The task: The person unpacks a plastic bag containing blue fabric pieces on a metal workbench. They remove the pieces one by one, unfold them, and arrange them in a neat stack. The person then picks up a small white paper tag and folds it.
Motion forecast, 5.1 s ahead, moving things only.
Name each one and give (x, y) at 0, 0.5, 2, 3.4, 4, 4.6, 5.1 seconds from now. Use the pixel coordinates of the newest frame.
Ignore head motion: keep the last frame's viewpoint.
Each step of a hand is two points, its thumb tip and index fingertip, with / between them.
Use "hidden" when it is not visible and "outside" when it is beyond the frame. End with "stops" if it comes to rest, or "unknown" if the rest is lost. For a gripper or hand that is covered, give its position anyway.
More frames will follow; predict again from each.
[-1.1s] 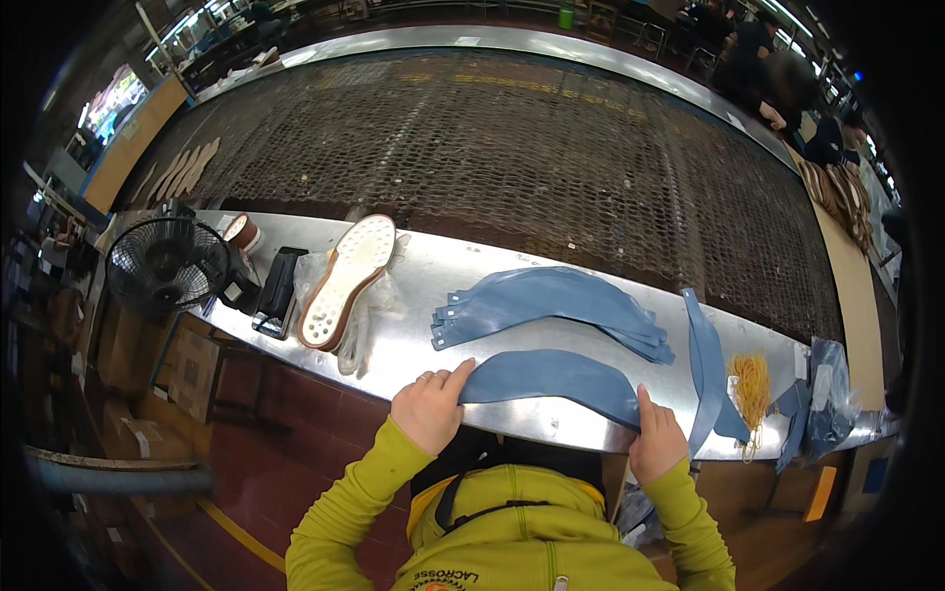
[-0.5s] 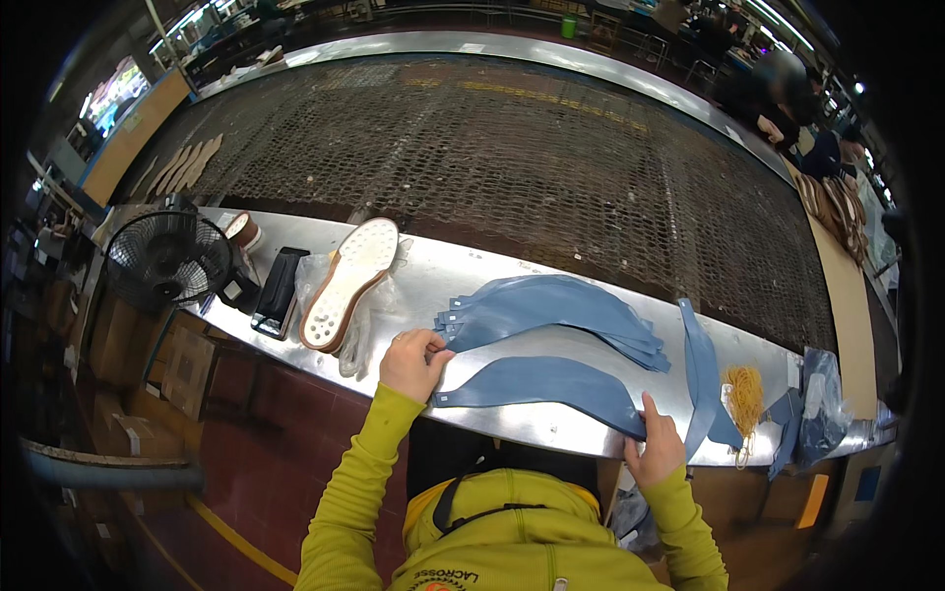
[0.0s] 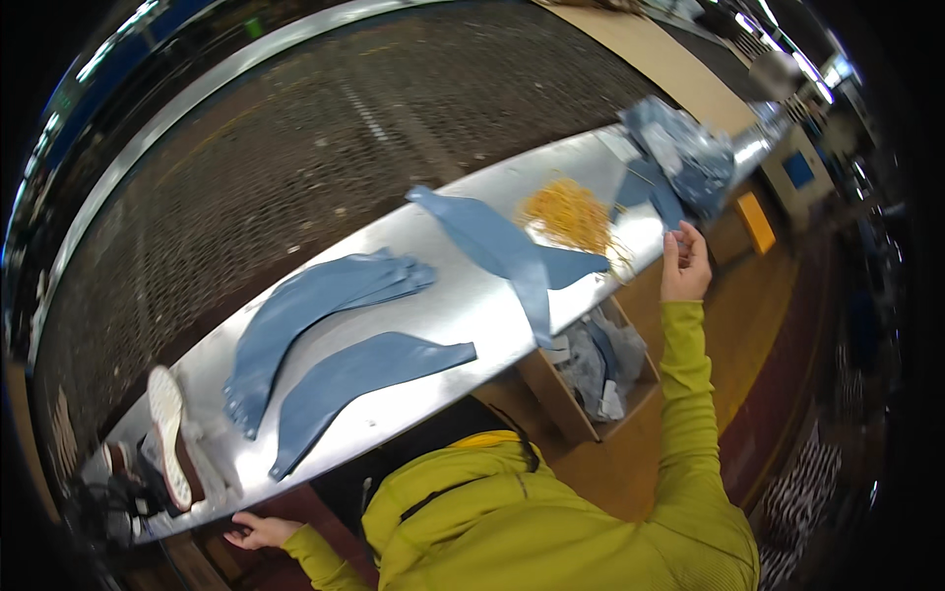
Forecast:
white paper sheet: hidden (558, 348) (488, 454) (392, 431) (477, 328) (402, 378) (412, 382)
white paper sheet: hidden hidden hidden (370, 503) (429, 439) (377, 463) (377, 463)
right hand: (667, 238)/(677, 226) (572, 375)/(576, 372) (509, 419)/(493, 417) (412, 431)/(399, 360) (486, 311)/(482, 304) (429, 374)/(411, 327) (448, 390)/(436, 378)

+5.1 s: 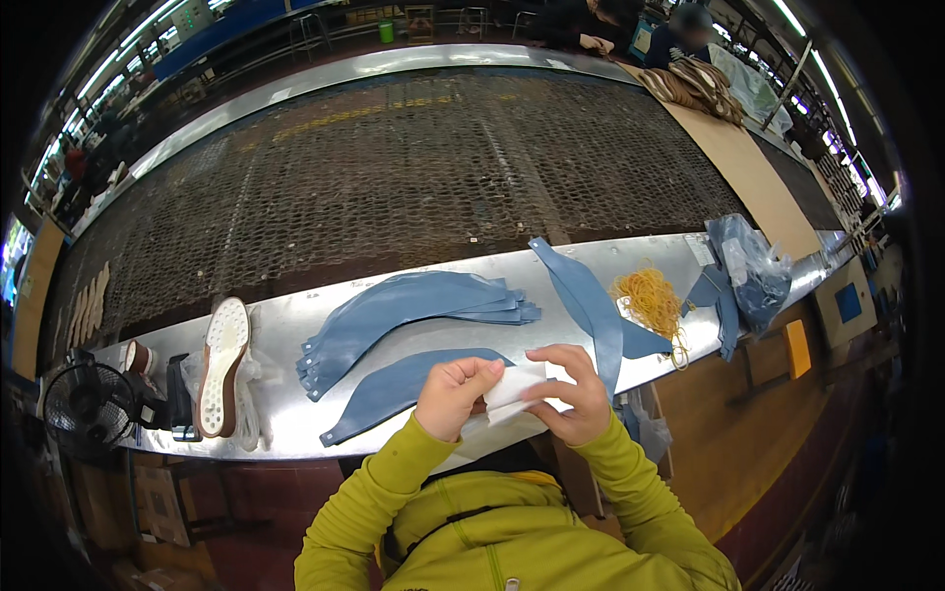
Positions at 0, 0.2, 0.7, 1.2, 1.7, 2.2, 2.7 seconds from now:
white paper sheet: (514, 390) (516, 394) (574, 360) (540, 407) (537, 411) (533, 405) (535, 397)
neat stack of curved blue fabric pieces: (403, 380) (403, 380) (403, 380) (403, 380) (403, 380) (423, 374) (422, 375)
left hand: (494, 361)/(504, 374) (467, 336)/(480, 344) (526, 387)/(522, 365) (505, 478)/(515, 461) (526, 404)/(538, 375) (532, 408)/(537, 375) (525, 398)/(537, 371)
right hand: (527, 411)/(525, 396) (555, 425)/(548, 423) (586, 390)/(582, 360) (545, 410)/(544, 371) (549, 400)/(553, 373) (545, 396)/(546, 377) (538, 402)/(548, 380)

